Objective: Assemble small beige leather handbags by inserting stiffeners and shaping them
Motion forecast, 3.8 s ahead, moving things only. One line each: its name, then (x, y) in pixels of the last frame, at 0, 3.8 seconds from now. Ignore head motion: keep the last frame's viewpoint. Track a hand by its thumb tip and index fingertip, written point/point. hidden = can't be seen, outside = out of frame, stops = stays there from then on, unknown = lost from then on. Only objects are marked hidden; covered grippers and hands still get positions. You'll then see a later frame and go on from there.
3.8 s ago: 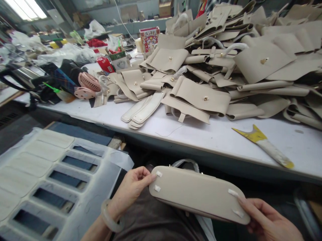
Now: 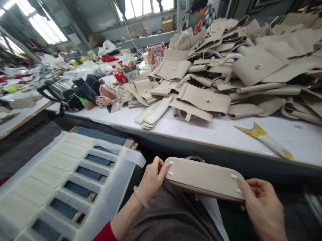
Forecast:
left hand: (168, 164)/(165, 169) (171, 164)/(170, 161)
right hand: (239, 178)/(245, 183) (266, 201)/(249, 181)

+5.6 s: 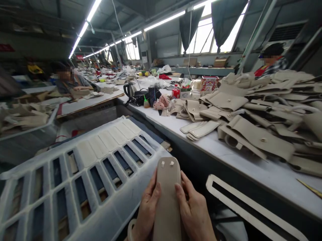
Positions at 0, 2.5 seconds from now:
left hand: (157, 183)/(157, 170) (173, 166)/(173, 159)
right hand: (178, 186)/(177, 172) (279, 167)/(274, 166)

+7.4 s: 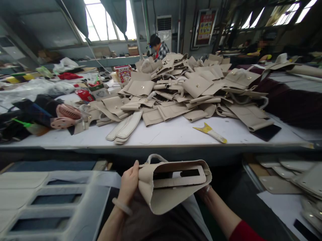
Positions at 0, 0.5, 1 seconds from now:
beige open-bottomed handbag shell: (174, 185) (177, 178) (172, 176)
left hand: (140, 162)/(143, 169) (148, 169)/(149, 176) (146, 170)/(141, 184)

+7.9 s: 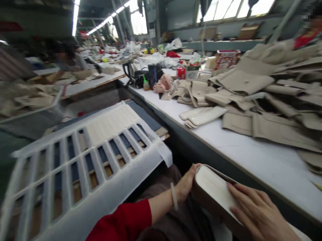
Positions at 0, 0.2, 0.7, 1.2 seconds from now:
beige open-bottomed handbag shell: (224, 211) (243, 217) (246, 214) (242, 215)
brown bag liner with white stiff base: (229, 199) (246, 208) (253, 212) (249, 214)
right hand: (236, 208)/(228, 191) (238, 206)/(230, 189) (219, 188)/(214, 186) (210, 182)/(209, 187)

